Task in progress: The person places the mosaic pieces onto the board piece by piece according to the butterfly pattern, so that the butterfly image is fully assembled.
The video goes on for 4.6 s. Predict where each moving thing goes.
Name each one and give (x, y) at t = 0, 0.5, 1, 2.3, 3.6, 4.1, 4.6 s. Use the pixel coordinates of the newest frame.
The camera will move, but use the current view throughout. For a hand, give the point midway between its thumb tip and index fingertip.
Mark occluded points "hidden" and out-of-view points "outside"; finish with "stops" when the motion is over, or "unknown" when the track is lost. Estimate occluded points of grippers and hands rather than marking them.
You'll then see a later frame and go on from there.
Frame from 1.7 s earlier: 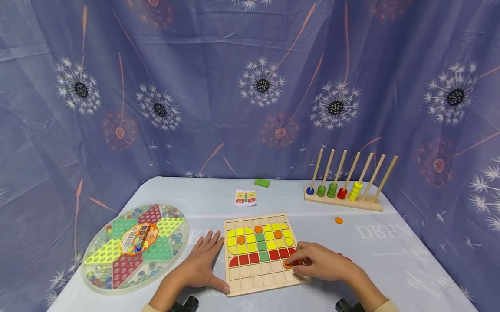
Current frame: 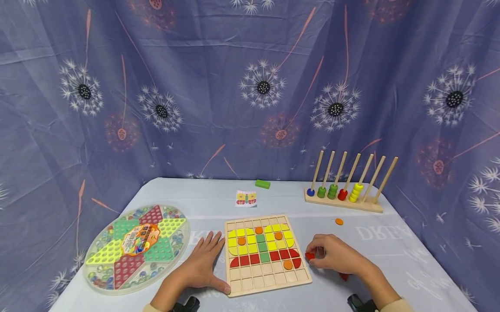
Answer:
red quarter-circle mosaic piece: (310, 257) (286, 263) (278, 265) stops
orange round mosaic piece: (339, 222) (339, 222) (339, 222) hidden (332, 232) (332, 250) (328, 249)
blue semicircle mosaic piece: (350, 271) (350, 271) (350, 271) (350, 271) (350, 271) (351, 272) (341, 261)
right hand: (309, 263) (283, 268) (275, 272) (333, 223) (333, 236) (341, 261) (344, 260)

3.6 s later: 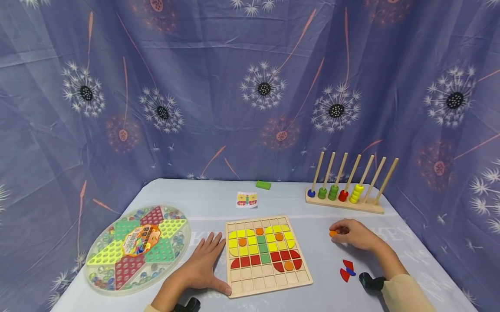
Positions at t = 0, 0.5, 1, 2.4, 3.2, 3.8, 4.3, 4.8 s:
orange round mosaic piece: (333, 233) (333, 251) (329, 250) stops
blue semicircle mosaic piece: (351, 272) (351, 273) (342, 262) (295, 259) (266, 268) stops
right hand: (333, 237) (342, 262) (345, 261) (294, 264) (265, 273) (267, 271) (309, 258) (345, 265)

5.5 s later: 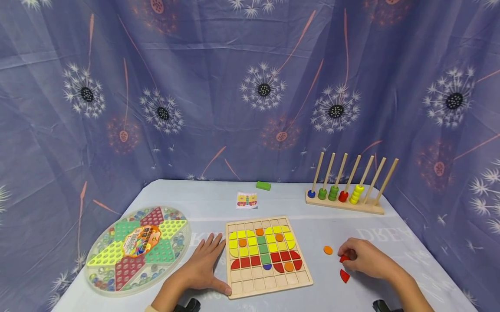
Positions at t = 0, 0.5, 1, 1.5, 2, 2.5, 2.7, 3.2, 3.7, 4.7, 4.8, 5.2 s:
orange round mosaic piece: (328, 250) (328, 250) (328, 250) (328, 250) (328, 250) (328, 250) (328, 250) (329, 250) (304, 249) (246, 273) stops
red quarter-circle mosaic piece: (344, 258) (312, 252) (274, 260) (258, 271) stops
right hand: (343, 264) (310, 257) (271, 266) (255, 275) (255, 275) (291, 262) (312, 256) (329, 256) (303, 255) (244, 278) (244, 279) (250, 273)

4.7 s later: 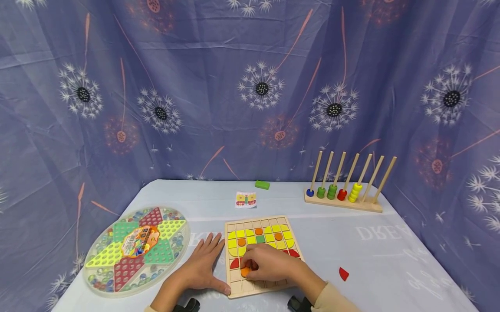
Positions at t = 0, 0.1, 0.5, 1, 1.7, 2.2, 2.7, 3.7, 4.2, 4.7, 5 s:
red quarter-circle mosaic piece: (344, 274) (344, 274) (344, 274) (344, 274) (343, 274) (343, 275) (333, 270) (315, 264) (269, 262) (241, 270) (236, 272)
right hand: (243, 277) (243, 278) (250, 272) (249, 278) (306, 269) (345, 280) (334, 276) (318, 271) (270, 268) (240, 276) (234, 278)

